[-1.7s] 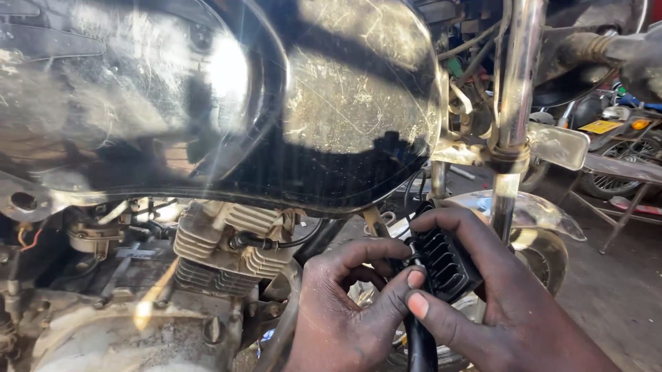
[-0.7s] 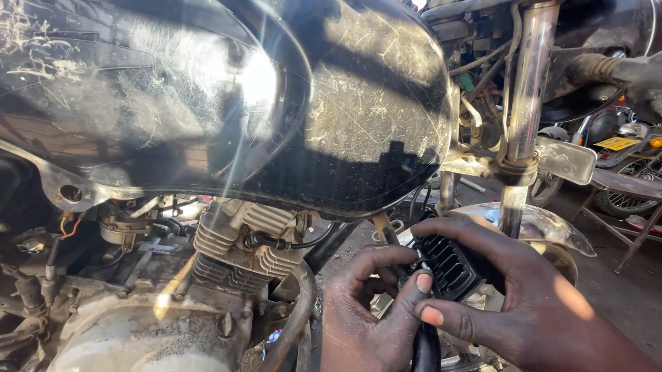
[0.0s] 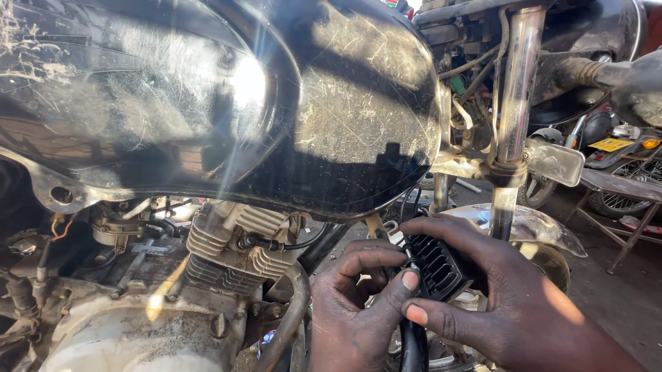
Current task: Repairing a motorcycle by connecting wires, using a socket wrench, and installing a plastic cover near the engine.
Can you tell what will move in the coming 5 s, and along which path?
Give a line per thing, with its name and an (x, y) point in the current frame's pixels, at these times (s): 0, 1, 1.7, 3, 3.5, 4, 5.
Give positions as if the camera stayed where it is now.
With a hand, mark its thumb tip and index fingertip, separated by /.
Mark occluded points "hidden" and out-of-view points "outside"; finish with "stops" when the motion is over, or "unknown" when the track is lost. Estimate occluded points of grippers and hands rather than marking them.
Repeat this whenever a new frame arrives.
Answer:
black finned LED lamp: (437, 266) (440, 256) (441, 255) (452, 261) (452, 261) (446, 264) (437, 276)
left hand: (412, 276)/(404, 262) (415, 265)/(415, 251) (417, 258)/(412, 245) (423, 259)/(418, 246) (427, 259)/(419, 246) (425, 268)/(413, 252) (415, 265)/(401, 250)
right hand: (407, 303)/(399, 226) (412, 303)/(413, 209) (523, 277)/(445, 195) unknown

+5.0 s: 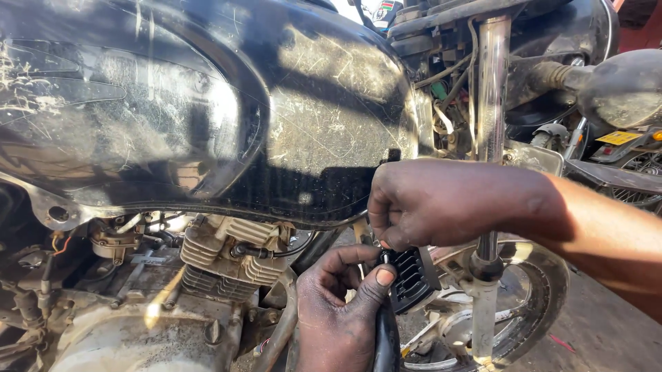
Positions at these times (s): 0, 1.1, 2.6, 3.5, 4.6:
black finned LED lamp: (412, 277) (409, 280) (398, 272) (390, 250) hidden
left hand: (390, 267)/(380, 253) (386, 267)/(382, 247) (378, 286)/(385, 254) (377, 293)/(388, 256) (381, 300)/(390, 258)
right hand: (392, 242)/(398, 258) (394, 240)/(392, 253) (382, 287)/(387, 278) (378, 287)/(392, 284) (368, 282)/(385, 273)

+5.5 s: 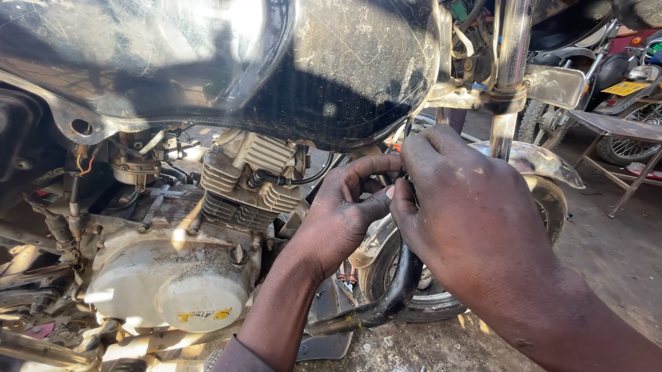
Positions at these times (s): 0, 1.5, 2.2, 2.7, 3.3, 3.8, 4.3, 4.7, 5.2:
black finned LED lamp: hidden hidden (439, 170) (429, 173) (418, 173) (425, 169) (427, 159) (427, 174) (423, 167)
three-way metal socket wrench: hidden hidden hidden (370, 323) (370, 323) (384, 324) (446, 303) (551, 269) (465, 234)
left hand: (404, 196)/(412, 165) (404, 185)/(418, 164) (424, 174)/(420, 159) (418, 178)/(412, 162) (383, 206)/(398, 169) (409, 177)/(411, 163) (409, 162)/(411, 149) (399, 190)/(405, 161) (395, 185)/(405, 155)
right hand: (401, 181)/(414, 177) (397, 175)/(415, 173) (490, 206)/(479, 186) (389, 322)/(386, 324) (376, 361)/(372, 359) (368, 293)/(379, 310) (383, 317)/(383, 306) (554, 309)/(503, 279) (449, 237)/(420, 234)

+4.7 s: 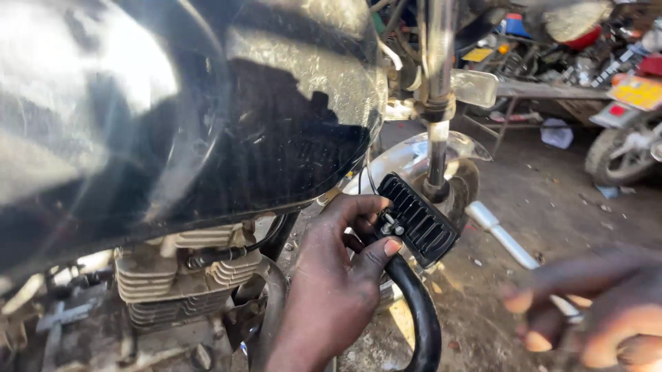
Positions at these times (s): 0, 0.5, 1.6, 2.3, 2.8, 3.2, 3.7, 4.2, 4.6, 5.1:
three-way metal socket wrench: (538, 274) (477, 278) (435, 280) (442, 271) (442, 288) (437, 256) (447, 283) (448, 284) (436, 254) (440, 284)
right hand: (574, 330)/(509, 301) (483, 303)/(448, 304) (450, 287)/(402, 288) (487, 325)/(444, 271) (442, 308)/(422, 278) (445, 306)/(459, 271) (420, 310)/(448, 315) (444, 308)/(426, 302) (448, 306)/(451, 269) (437, 291)/(398, 309)

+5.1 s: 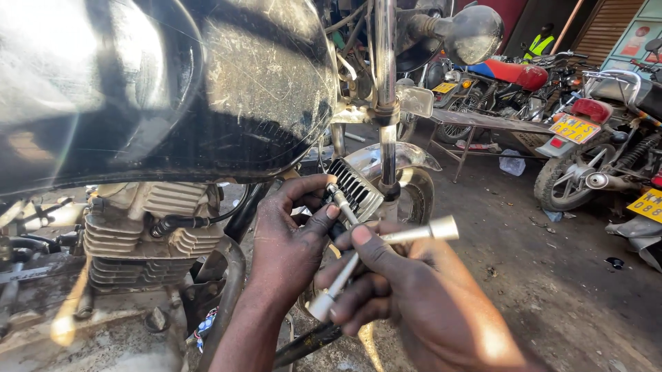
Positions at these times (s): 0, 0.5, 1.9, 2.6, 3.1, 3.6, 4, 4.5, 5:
three-way metal socket wrench: (368, 241) (387, 232) (365, 232) (365, 244) (374, 232) (372, 238) (375, 221) (373, 237) (366, 235)
right hand: (357, 231)/(331, 254) (375, 249)/(404, 262) (376, 258)/(384, 236) (350, 250)/(329, 228) (401, 248)/(390, 233) (371, 227)/(334, 251) (367, 241)/(392, 246) (403, 244)/(390, 229) (365, 221)/(326, 240)

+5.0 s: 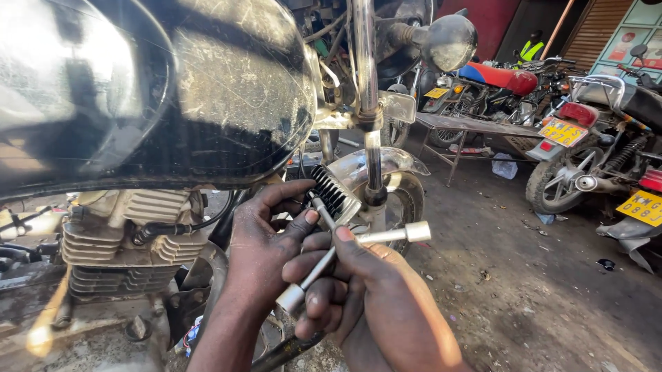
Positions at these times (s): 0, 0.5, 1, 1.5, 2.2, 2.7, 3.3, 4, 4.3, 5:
three-way metal socket wrench: (342, 242) (348, 225) (348, 229) (339, 242) (353, 237) (340, 243) (357, 246) (354, 235) (347, 237) (384, 244)
left hand: (313, 214)/(313, 186) (315, 214)/(317, 181) (314, 214)/(316, 182) (310, 209)/(311, 182) (312, 213)/(314, 184) (310, 215)/(288, 197) (310, 217)/(286, 192) (311, 214)/(283, 207) (312, 214)/(281, 203) (313, 207)/(305, 183)
right hand: (342, 228)/(303, 247) (354, 253)/(365, 235) (340, 251)/(364, 254) (338, 229)/(296, 244) (385, 256)/(373, 239) (323, 235)/(307, 276) (334, 253)/(369, 282) (331, 237)/(362, 275) (342, 215)/(305, 244) (331, 232)/(342, 183)

